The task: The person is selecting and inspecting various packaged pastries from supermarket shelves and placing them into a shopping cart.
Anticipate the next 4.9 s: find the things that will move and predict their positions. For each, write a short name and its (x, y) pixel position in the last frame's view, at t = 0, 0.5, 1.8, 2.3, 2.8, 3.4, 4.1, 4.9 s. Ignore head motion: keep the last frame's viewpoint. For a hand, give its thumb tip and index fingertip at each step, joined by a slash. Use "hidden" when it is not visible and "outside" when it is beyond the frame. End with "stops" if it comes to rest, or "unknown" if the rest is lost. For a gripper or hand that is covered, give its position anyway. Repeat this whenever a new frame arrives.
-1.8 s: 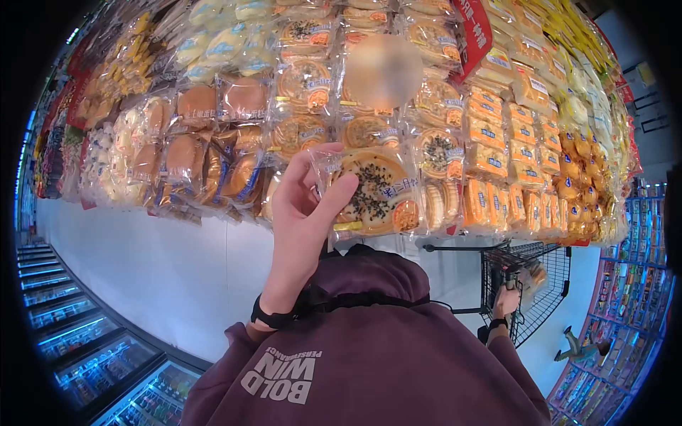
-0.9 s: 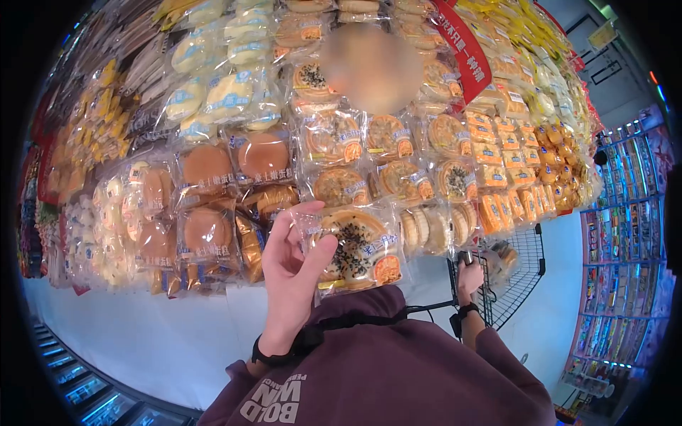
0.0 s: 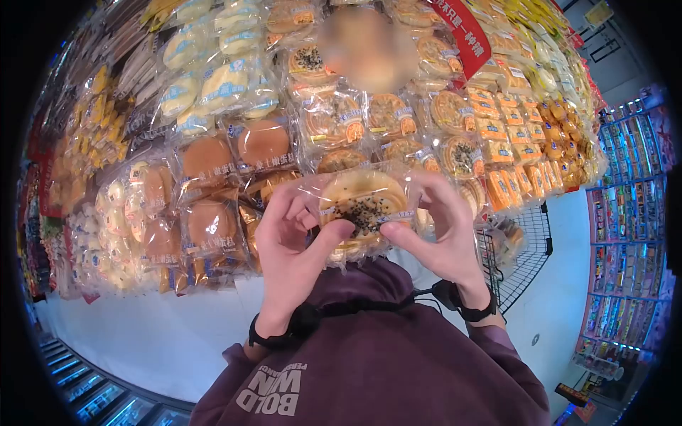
wrapped round pastry with black sesame: (362, 207) (364, 207) (359, 206) (363, 212) (347, 220) (340, 217) (356, 233) (347, 238)
left hand: (348, 228)/(328, 180) (341, 229)/(325, 188) (338, 231)/(310, 186) (336, 229)/(320, 189) (317, 234)/(321, 222) (313, 243)/(319, 238) (325, 239)/(325, 214) (316, 242)/(322, 237)
right hand: (384, 228)/(398, 178) (392, 223)/(405, 183) (363, 228)/(369, 189) (371, 232)/(386, 193) (385, 231)/(377, 225) (405, 198)/(398, 164) (381, 239)/(386, 219) (385, 244)/(377, 241)

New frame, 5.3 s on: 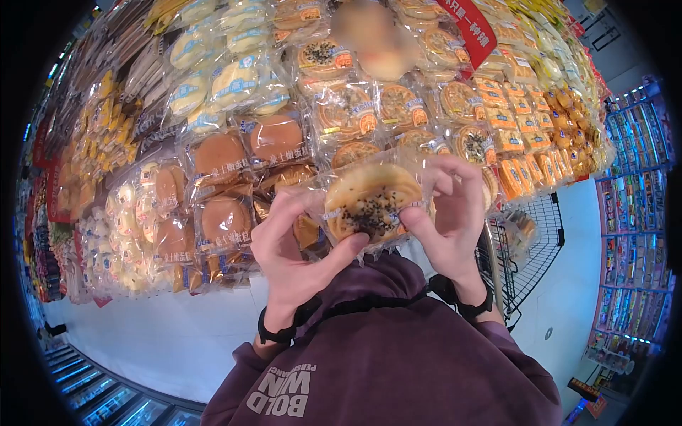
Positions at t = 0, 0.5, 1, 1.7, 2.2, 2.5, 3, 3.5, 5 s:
wrapped round pastry with black sesame: (373, 202) (368, 208) (372, 212) (377, 50) (379, 44) (382, 48) (380, 45) (380, 45) hidden
left hand: (360, 235)/(329, 194) (348, 227)/(329, 186) (363, 225)/(348, 197) (331, 214)/(325, 180) (344, 220)/(349, 201) (350, 221)/(355, 205) (382, 261)/(397, 259) (467, 281)/(478, 272) (504, 245)/(499, 240)
right hand: (400, 208)/(430, 158) (405, 205)/(415, 158) (396, 237)/(364, 194) (382, 70)/(363, 29) (382, 63)/(374, 33) (384, 61)/(374, 38) (565, 194)/(561, 193) (501, 257)/(492, 266) (511, 263)/(513, 263)

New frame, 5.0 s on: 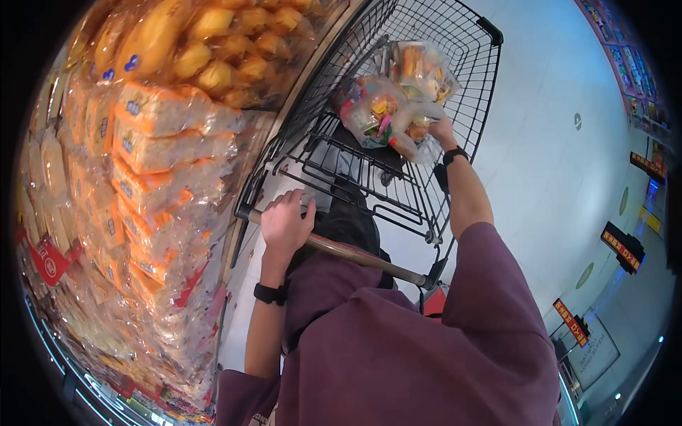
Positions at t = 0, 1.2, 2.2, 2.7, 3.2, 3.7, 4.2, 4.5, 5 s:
wrapped square sponge cake with yellow and white label: hidden hidden (424, 128) (325, 199) (260, 261) (237, 300) (224, 332) (192, 342) (202, 365)
left hand: (310, 200)/(300, 197) (308, 195)/(304, 191) (305, 196)/(300, 193) (282, 198)/(325, 192) (257, 299)/(238, 255) (218, 313)/(195, 255) (214, 333)/(185, 299) (198, 351)/(163, 329) (206, 361)/(166, 366)
right hand: (423, 123)/(429, 118) (400, 108)/(398, 120) (433, 126)/(435, 127) (353, 210)/(339, 191) (319, 247)/(305, 218) (324, 240)/(336, 222) (218, 333)/(210, 307) (209, 355)/(180, 323) (223, 354)/(182, 365)

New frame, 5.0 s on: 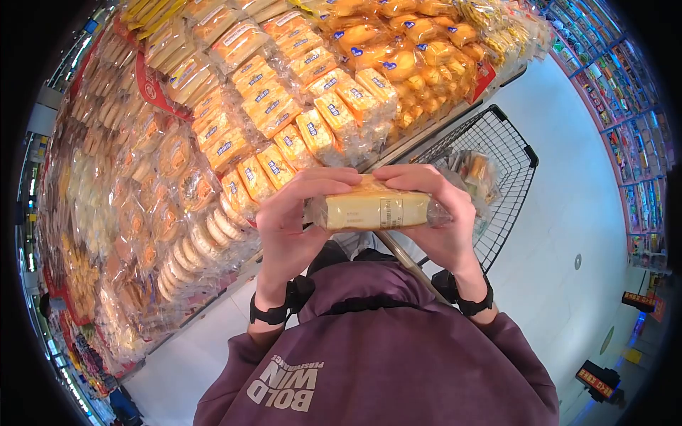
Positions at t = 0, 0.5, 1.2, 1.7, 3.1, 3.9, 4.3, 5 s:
wrapped square sponge cake with yellow and white label: (376, 208) (377, 195) (374, 217) (387, 166) (386, 181) (391, 164) (389, 171) (342, 156)
left hand: (357, 221)/(349, 186) (341, 169)/(357, 118) (337, 178)/(369, 129) (342, 171)/(341, 130) (360, 188)/(338, 154) (363, 192)/(341, 148) (332, 165)/(351, 151) (344, 185)/(316, 152)
right hand: (383, 219)/(391, 183) (372, 250)/(395, 189) (365, 258)/(394, 214) (440, 190)/(455, 142) (408, 184)/(421, 148) (406, 192)/(418, 152) (423, 195)/(421, 184) (363, 203)/(381, 139)

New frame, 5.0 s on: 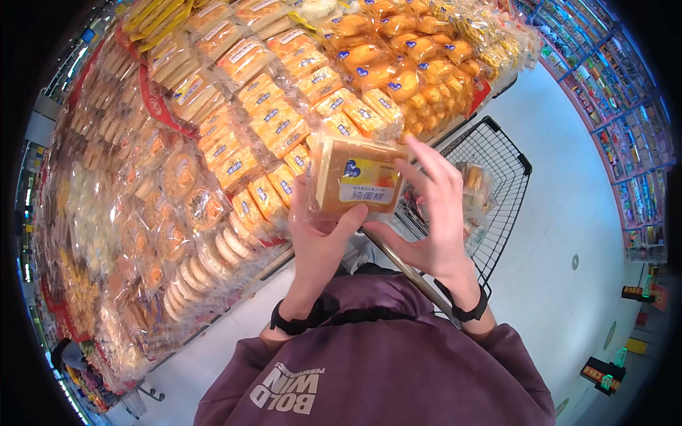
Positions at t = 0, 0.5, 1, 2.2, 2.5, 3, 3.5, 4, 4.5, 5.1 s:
wrapped square sponge cake with yellow and white label: (360, 177) (271, 143) (174, 87) (177, 80) (177, 80) hidden hidden hidden hidden hidden
left hand: (364, 204)/(334, 173) (299, 227)/(276, 190) (237, 248)/(235, 231) (272, 248)/(284, 252) (367, 249)/(381, 240) (397, 239)/(393, 238) (401, 231)/(395, 225) stops
right hand: (380, 221)/(401, 162) (304, 166)/(253, 109) (185, 94)/(162, 81) (367, 147)/(363, 146) (388, 261)/(391, 253) (432, 229)/(432, 227) (460, 234)/(462, 229) (459, 225)/(463, 222) (450, 219)/(454, 221) (462, 230)/(464, 234)

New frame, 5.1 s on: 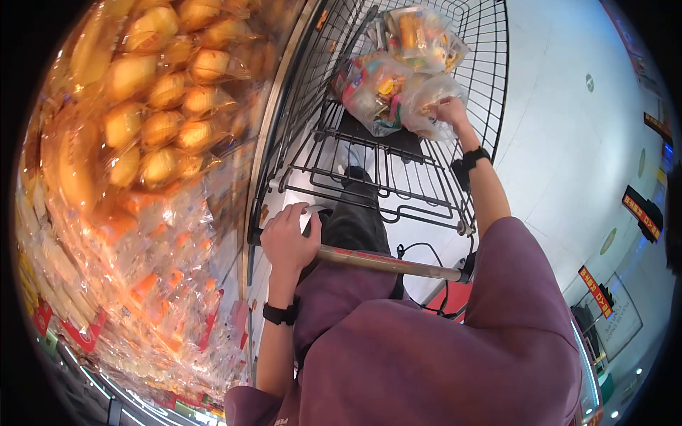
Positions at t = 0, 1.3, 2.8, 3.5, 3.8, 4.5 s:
wrapped round pastry with nut topping: (430, 109) (267, 321) (220, 418) (204, 411) (193, 407) (191, 406)
thin clear plastic bag with green print: (430, 106) (337, 335) hidden hidden hidden hidden
left hand: (313, 214)/(307, 209) (261, 334)/(263, 315) (226, 413)/(211, 412) (214, 411)/(197, 404) (202, 411)/(182, 397) (208, 424)/(175, 407)
right hand: (430, 107)/(436, 108) (286, 335)/(271, 303) (227, 421)/(215, 424) (211, 416)/(185, 409) (193, 411)/(171, 398) (176, 396)/(176, 385)

